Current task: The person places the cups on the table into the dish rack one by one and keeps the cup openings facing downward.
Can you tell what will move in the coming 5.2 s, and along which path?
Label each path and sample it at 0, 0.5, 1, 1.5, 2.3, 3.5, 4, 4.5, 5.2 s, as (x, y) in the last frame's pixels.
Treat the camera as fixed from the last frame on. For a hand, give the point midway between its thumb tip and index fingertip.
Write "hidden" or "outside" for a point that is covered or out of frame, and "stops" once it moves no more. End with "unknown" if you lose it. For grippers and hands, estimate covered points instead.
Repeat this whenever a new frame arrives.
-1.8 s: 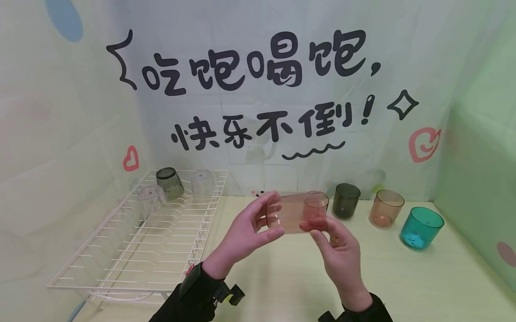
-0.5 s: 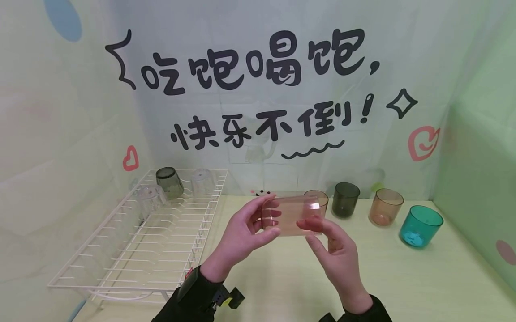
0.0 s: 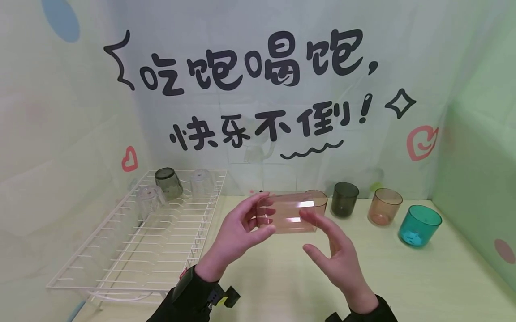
translucent pink cup: (285, 214) (280, 211) (269, 208) (255, 204) (230, 194) (195, 189) (186, 188) (184, 193) (188, 201)
left hand: (269, 209) (262, 207) (252, 204) (240, 201) (216, 190) (185, 186) (177, 184) (174, 185) (183, 193)
right hand: (302, 226) (303, 229) (308, 230) (313, 233) (323, 237) (343, 240) (353, 238) (360, 239) (368, 238)

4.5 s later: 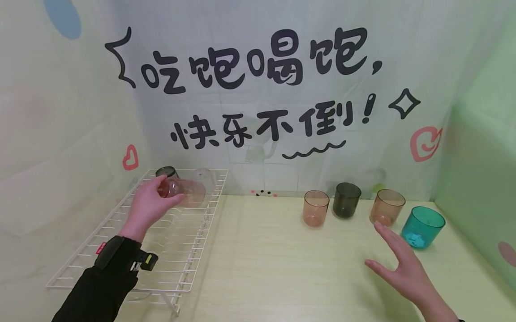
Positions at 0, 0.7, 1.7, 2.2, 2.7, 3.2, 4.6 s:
translucent pink cup: (185, 192) (190, 200) (194, 203) stops
left hand: (175, 185) (184, 193) (191, 192) (197, 189) (196, 189) (192, 190) (206, 198)
right hand: (363, 241) (371, 240) (374, 242) (375, 243) (378, 238) (380, 235) (391, 224)

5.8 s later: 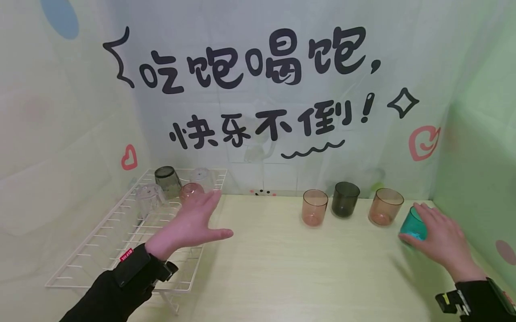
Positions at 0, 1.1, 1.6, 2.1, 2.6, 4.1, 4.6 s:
translucent teal cup: (419, 227) (419, 227) (419, 227) (420, 229) (399, 231) (348, 217) (337, 210)
left hand: (224, 209) (231, 220) unknown
right hand: (397, 217) (402, 221) (405, 221) (405, 228) (386, 233) (349, 226) (343, 221)

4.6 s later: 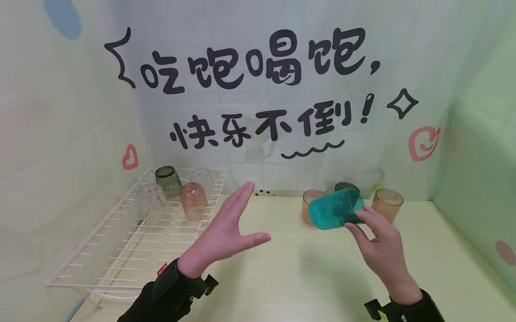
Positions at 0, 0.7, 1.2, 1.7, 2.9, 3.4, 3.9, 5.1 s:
translucent teal cup: (336, 209) (329, 203) (319, 206) (305, 211) (296, 219) (290, 218) (276, 212) (243, 204)
right hand: (343, 220) (340, 214) (330, 216) (318, 221) (309, 227) (312, 226) (320, 227) (340, 227)

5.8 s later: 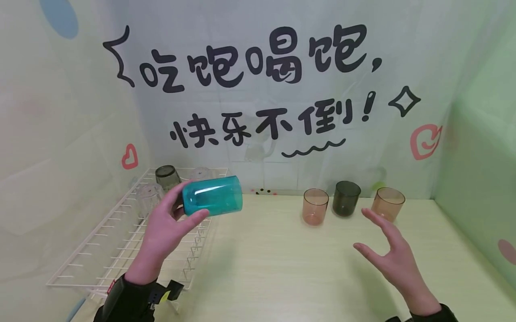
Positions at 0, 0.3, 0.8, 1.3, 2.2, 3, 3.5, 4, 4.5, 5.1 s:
translucent teal cup: (212, 197) (202, 196) (191, 200) (177, 203) (157, 216) (145, 226) (139, 226) (136, 225) stops
left hand: (198, 194) (189, 193) (179, 196) (167, 197) (152, 207) (143, 220) (139, 220) (138, 220) (138, 218) (140, 213)
right hand: (353, 226) (357, 226) (365, 227) (372, 227) (381, 223) (386, 221) (385, 218) (384, 216) (380, 214) (376, 211)

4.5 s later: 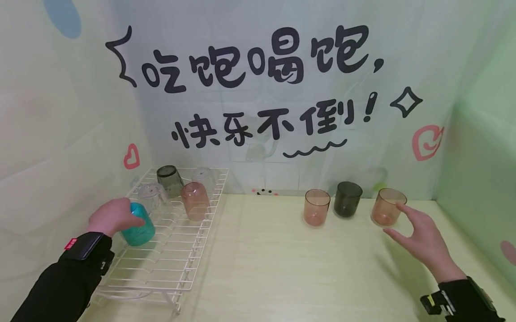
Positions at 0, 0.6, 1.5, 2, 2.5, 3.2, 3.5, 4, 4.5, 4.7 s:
left hand: (140, 218) (142, 213) (141, 208) (148, 209) (159, 208) (171, 213) (176, 214) (187, 215) (205, 212) (206, 213)
right hand: (382, 215) (378, 211) (376, 208) (374, 206) (372, 206) (370, 205) (370, 205) (378, 209) (379, 217) (379, 218)

